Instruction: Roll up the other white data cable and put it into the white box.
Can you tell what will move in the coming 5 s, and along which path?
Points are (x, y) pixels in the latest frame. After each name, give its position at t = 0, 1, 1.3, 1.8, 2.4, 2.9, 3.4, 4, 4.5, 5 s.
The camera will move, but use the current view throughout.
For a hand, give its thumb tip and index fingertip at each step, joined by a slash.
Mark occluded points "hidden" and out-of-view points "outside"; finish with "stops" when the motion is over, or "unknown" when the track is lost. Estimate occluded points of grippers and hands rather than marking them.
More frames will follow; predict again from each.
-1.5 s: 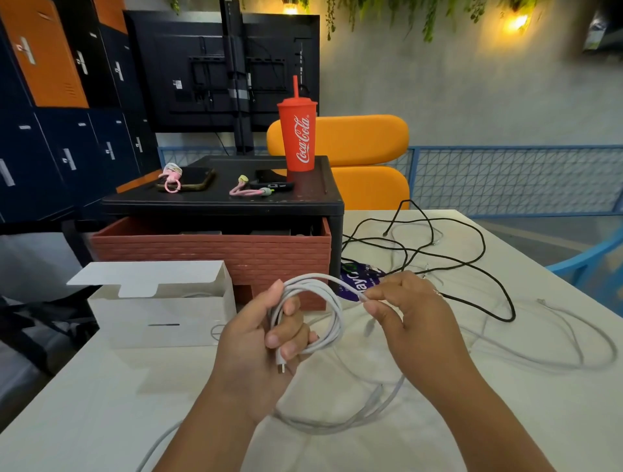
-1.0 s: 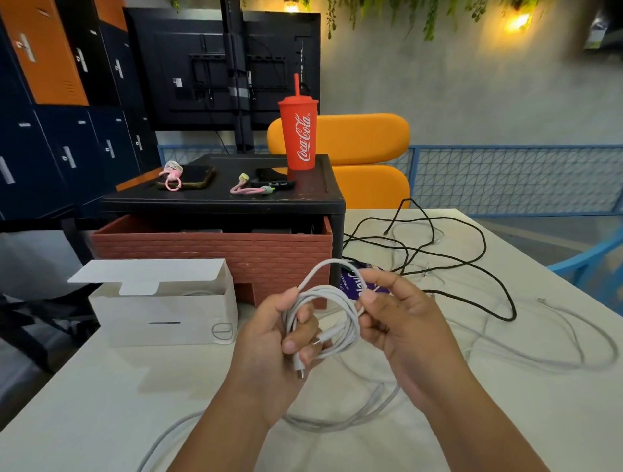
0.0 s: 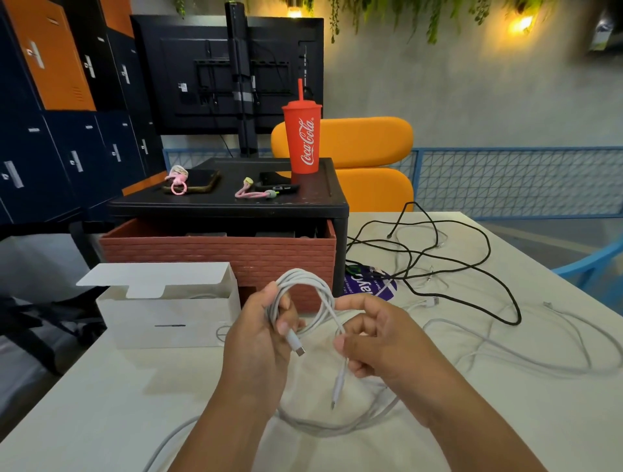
white data cable: (304, 304) (324, 298) (325, 298) (327, 298) (328, 293) (322, 310) (333, 377) stops
white cardboard box: (167, 308) (167, 308) (167, 308) (167, 308) (167, 308) (167, 308) (167, 308) (167, 308) (161, 307) (148, 307)
left hand: (272, 282)/(288, 309) (295, 287)/(317, 305) (294, 287)/(319, 306) (295, 285)/(320, 308) (303, 287)/(326, 309) (301, 302)/(312, 303) (317, 354)/(321, 351) (209, 300)/(210, 298) (142, 300)/(101, 303) (146, 297)/(113, 282)
right hand: (330, 338)/(326, 308) (353, 303)/(351, 295) (369, 311)/(355, 292) (370, 311)/(355, 289) (343, 302)/(335, 281) (339, 313)/(347, 290) (355, 352)/(351, 353) (336, 328)/(332, 314) (220, 322)/(236, 288) (196, 320)/(236, 276)

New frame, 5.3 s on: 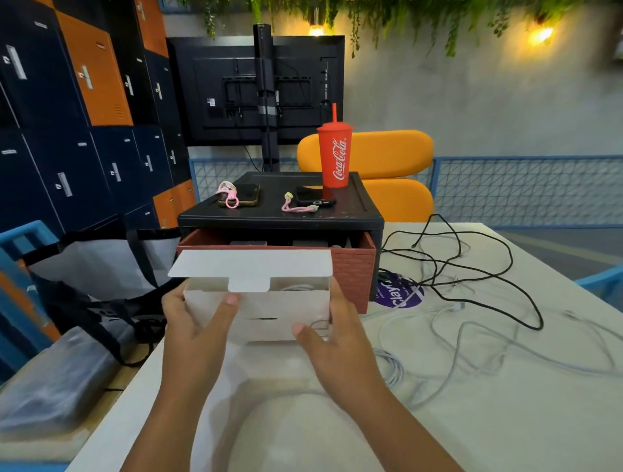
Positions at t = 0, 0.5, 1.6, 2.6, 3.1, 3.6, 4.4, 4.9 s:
white data cable: (389, 368) (389, 368) (389, 368) hidden hidden (473, 302) (335, 471) hidden
white cardboard box: (257, 297) outside outside outside outside outside outside outside
left hand: (230, 287)/(196, 276) (380, 448)/(326, 393) (277, 440)/(265, 426) (280, 448)/(259, 393) (282, 455)/(253, 393) (286, 441)/(263, 392) outside/(259, 389) outside/(259, 390)
right hand: (294, 318)/(328, 263) (471, 448)/(473, 369) outside/(418, 432) (412, 369)/(400, 357) (376, 386)/(387, 397) (490, 309)/(488, 262) (352, 446)/(301, 452) (313, 449)/(313, 454)

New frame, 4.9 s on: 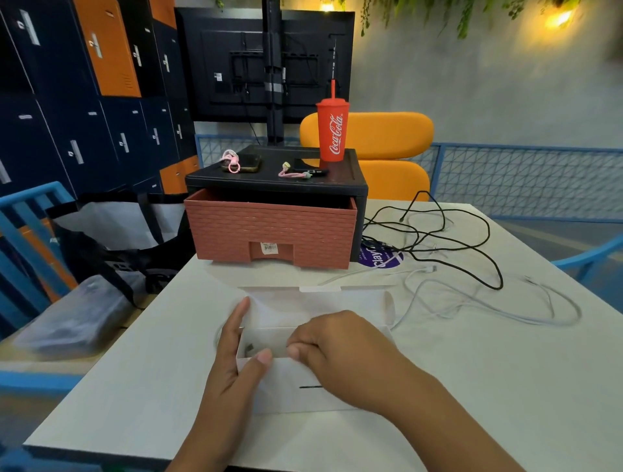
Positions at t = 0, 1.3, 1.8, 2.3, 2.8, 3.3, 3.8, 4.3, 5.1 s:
white cardboard box: (307, 360) (339, 376) (356, 385) (358, 389) (360, 392) (418, 372) (465, 345) (462, 348) (475, 367)
left hand: (266, 353)/(248, 295) (290, 348)/(289, 324) (332, 420)/(307, 325) (354, 434)/(319, 322) (356, 432)/(324, 330) (399, 440)/(376, 329) (481, 374)/(439, 252) (454, 380)/(420, 306) (453, 392)/(429, 308)
right hand: (286, 338)/(287, 347) (388, 350)/(397, 337) (380, 382)/(400, 332) (371, 354)/(387, 321) (380, 383)/(382, 337) (467, 450)/(457, 311) (462, 388)/(458, 281) (499, 402)/(476, 307) (512, 410)/(472, 310)

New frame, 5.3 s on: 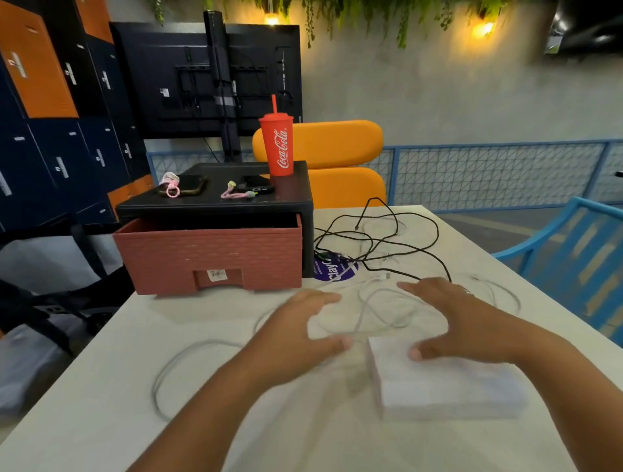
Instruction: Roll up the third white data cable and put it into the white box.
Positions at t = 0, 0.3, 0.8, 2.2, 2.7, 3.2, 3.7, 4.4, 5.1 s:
white cardboard box: (443, 380) (443, 380) (443, 380) (443, 380) (443, 380) (435, 374) (437, 344) (246, 217) (249, 260)
red-brown plastic drawer: (212, 257) (212, 257) (216, 250) (161, 332) (175, 331) stops
left hand: (353, 338)/(347, 292) (279, 257)/(278, 233) (253, 230)/(249, 234) (224, 318)/(194, 338) (348, 328)/(346, 297) (441, 409)/(405, 316) (420, 386)/(419, 295) (224, 179)/(213, 166) (224, 266)/(216, 244)
right hand: (404, 358)/(390, 277) (319, 255)/(324, 221) (276, 204)/(286, 192) (278, 206)/(289, 192) (352, 233)/(346, 215) (460, 410)/(429, 328) (461, 390)/(422, 289) (257, 228)/(262, 174) (281, 202)/(278, 191)

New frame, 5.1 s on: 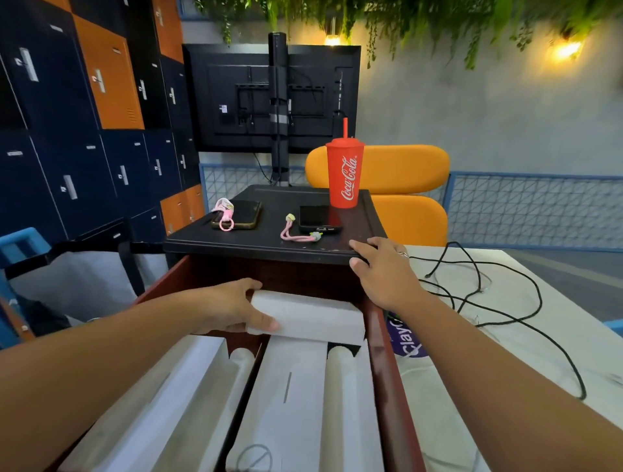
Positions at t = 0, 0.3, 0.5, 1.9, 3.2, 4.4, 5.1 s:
white cardboard box: (307, 317) (315, 321) (317, 317) (324, 298) hidden hidden hidden
red-brown plastic drawer: (238, 399) (238, 399) (238, 399) (238, 399) (261, 332) (268, 313) (268, 313)
long white data cable: (484, 461) (484, 461) (484, 461) (484, 461) (484, 461) outside (504, 462)
left hand: (279, 330)/(268, 291) (287, 329)/(288, 292) (291, 326)/(289, 287) (318, 376)/(326, 358) (299, 328)/(292, 325) (274, 471)/(282, 471) (216, 443)/outside
right hand: (355, 252)/(350, 235) (363, 256)/(351, 236) (366, 261)/(350, 236) (360, 253)/(352, 242) (365, 244)/(359, 234) outside outside

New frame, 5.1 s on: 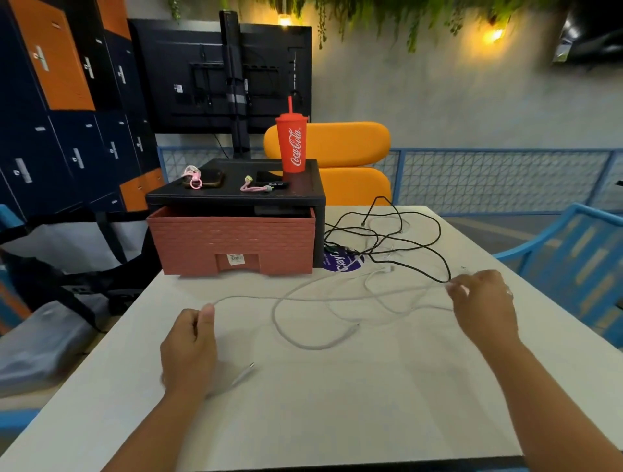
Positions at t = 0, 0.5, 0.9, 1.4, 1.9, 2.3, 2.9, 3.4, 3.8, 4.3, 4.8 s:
long white data cable: (375, 295) (380, 218) (342, 304) (346, 304) (349, 212) (396, 276) (368, 217) (340, 238) (350, 241) (353, 242) (346, 239)
left hand: (205, 303)/(206, 333) (216, 308)/(217, 331) (220, 265)/(232, 284) (286, 227)/(300, 218) (256, 234)/(266, 250) (249, 239)/(261, 231) (306, 270)/(319, 271) (305, 270)/(319, 275) (324, 288)/(322, 289) (310, 300)/(316, 281) (305, 264)/(313, 269)
right hand: (453, 285)/(450, 287) (490, 132)/(485, 124) (428, 217)/(412, 193) (314, 238)/(309, 250) (372, 224)/(366, 228) (301, 303)/(302, 312) (314, 272)/(317, 267) (321, 257)/(322, 280) (337, 249)/(338, 270) (331, 245)/(339, 274) (337, 250)/(334, 270)

